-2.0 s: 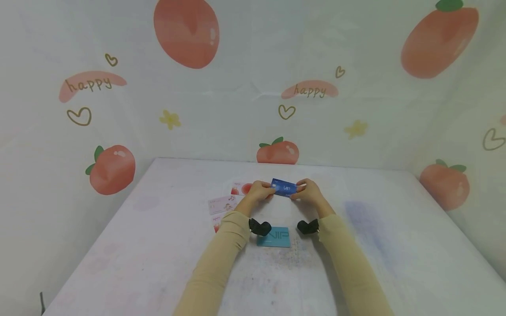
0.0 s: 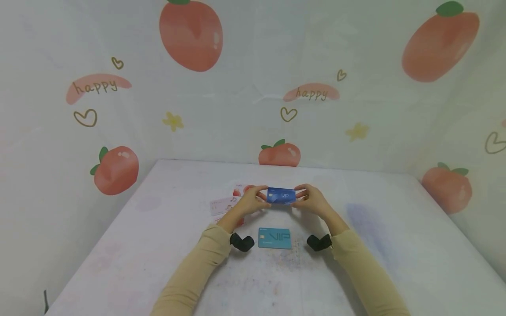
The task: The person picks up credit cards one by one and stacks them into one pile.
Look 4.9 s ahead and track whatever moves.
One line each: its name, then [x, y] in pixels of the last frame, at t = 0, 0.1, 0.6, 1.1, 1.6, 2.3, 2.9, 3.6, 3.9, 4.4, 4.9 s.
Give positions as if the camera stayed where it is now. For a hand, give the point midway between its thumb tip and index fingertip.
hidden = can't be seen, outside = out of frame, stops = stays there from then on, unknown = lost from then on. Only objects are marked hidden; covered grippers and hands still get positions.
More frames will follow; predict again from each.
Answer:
dark blue VIP card: [281, 196] [280, 196] [278, 199] [275, 202] [273, 204] [271, 207] [271, 211] [271, 215] [272, 218] [272, 221] [272, 224]
left hand: [267, 197] [266, 198] [263, 200] [260, 203] [257, 205] [255, 208] [255, 212] [254, 217] [255, 220] [256, 223] [256, 226]
right hand: [292, 198] [291, 198] [289, 201] [286, 203] [284, 206] [283, 209] [284, 213] [284, 217] [284, 220] [284, 224] [285, 227]

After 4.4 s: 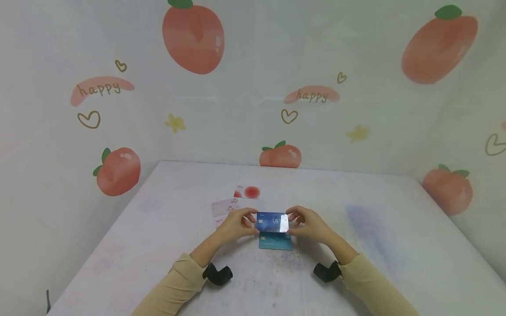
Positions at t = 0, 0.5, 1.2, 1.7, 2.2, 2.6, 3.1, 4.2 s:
dark blue VIP card: [273, 222] [273, 225] [274, 231] [275, 235] [275, 237] stops
left hand: [257, 224] [256, 227] [258, 233] [258, 236] [259, 239] stops
right hand: [285, 225] [286, 228] [287, 234] [287, 238] [287, 240] stops

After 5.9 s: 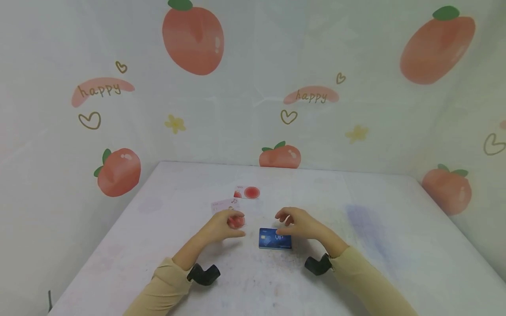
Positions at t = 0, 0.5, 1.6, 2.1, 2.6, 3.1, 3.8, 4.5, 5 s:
white card with red circles: [232, 224] [232, 224] [230, 222] [230, 223] [230, 223] [230, 222] [234, 215] [243, 210] [249, 210]
left hand: [242, 227] [223, 222] [214, 229] [214, 230] [215, 230] [215, 229] [220, 218] [229, 213] [235, 213]
right hand: [274, 227] [258, 221] [238, 219] [239, 220] [238, 220] [238, 220] [243, 214] [252, 210] [260, 211]

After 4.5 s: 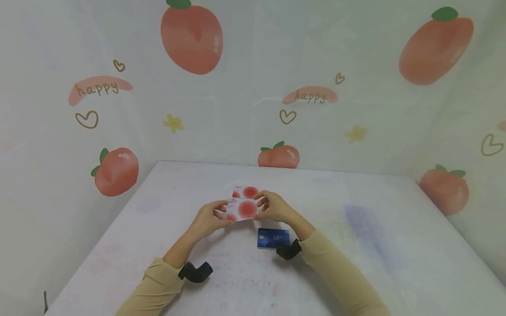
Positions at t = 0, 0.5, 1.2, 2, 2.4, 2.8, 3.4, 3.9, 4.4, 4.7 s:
white card with red circles: [242, 211] [248, 210] [255, 212] [263, 215] [267, 217] [270, 219] [272, 221] [272, 223] [273, 226] [273, 228]
left hand: [227, 213] [233, 213] [242, 214] [248, 216] [251, 218] [254, 220] [257, 223] [257, 225] [258, 228] [258, 230]
right hand: [251, 210] [258, 212] [266, 212] [274, 216] [278, 218] [281, 220] [283, 222] [283, 224] [284, 228] [283, 230]

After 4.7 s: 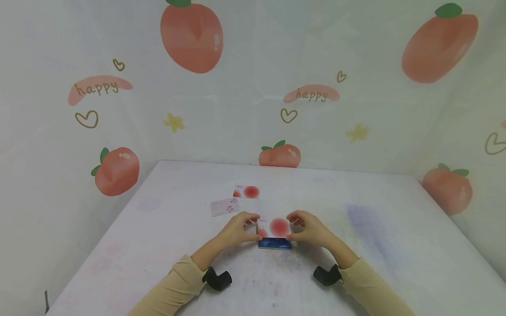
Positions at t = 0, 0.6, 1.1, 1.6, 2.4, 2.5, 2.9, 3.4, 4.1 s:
white card with red circles: [274, 228] [274, 231] [275, 233] [275, 236] stops
left hand: [259, 230] [259, 233] [259, 236] [259, 238] stops
right hand: [285, 230] [285, 233] [285, 236] [286, 239] [286, 240] stops

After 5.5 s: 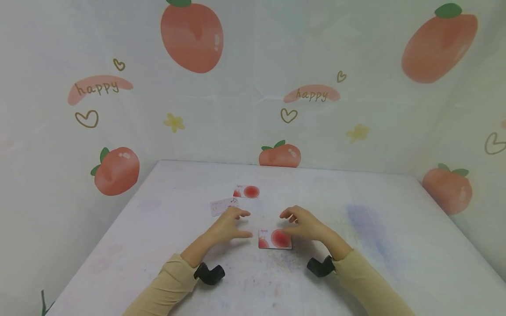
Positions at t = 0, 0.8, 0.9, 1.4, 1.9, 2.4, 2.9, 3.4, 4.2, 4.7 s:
left hand: [248, 227] [230, 217] [228, 217] [217, 212] [208, 212] [208, 211] [209, 210] [209, 210] [209, 210] [212, 206]
right hand: [279, 227] [258, 212] [255, 211] [245, 206] [237, 204] stops

